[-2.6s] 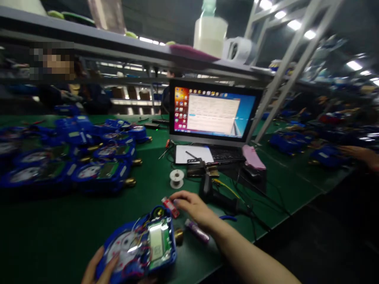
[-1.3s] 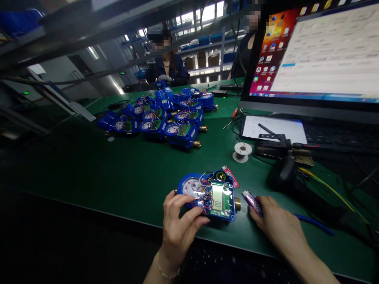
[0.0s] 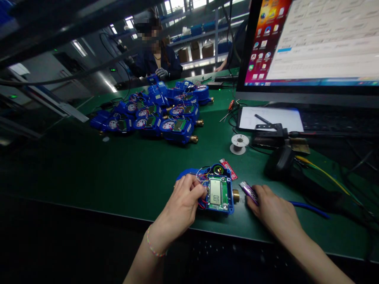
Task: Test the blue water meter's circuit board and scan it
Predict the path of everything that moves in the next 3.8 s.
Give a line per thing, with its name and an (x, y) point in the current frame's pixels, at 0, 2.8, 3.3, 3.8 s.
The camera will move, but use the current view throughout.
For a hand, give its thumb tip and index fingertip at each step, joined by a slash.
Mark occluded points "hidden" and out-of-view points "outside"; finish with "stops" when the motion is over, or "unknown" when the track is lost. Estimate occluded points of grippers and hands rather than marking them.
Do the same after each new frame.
test lead with yellow and green clips: hidden (271, 252) (197, 274) (226, 238)
left hand: (196, 192)/(203, 198) (234, 221)/(239, 217) (202, 267)/(203, 262) (205, 218)/(211, 215)

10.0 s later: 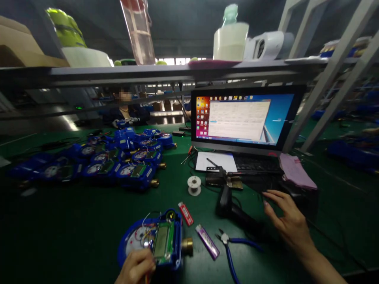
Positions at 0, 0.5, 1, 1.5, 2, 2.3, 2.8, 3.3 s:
purple lighter: (207, 241) (205, 245) (212, 249) (199, 283) outside outside (202, 241) (201, 239)
right hand: (267, 205)/(264, 196) (214, 257)/(207, 240) (204, 258)/(199, 254) (195, 253)/outside (192, 260)/outside (189, 262)/outside (201, 252)/(203, 233) (200, 253)/(202, 234)

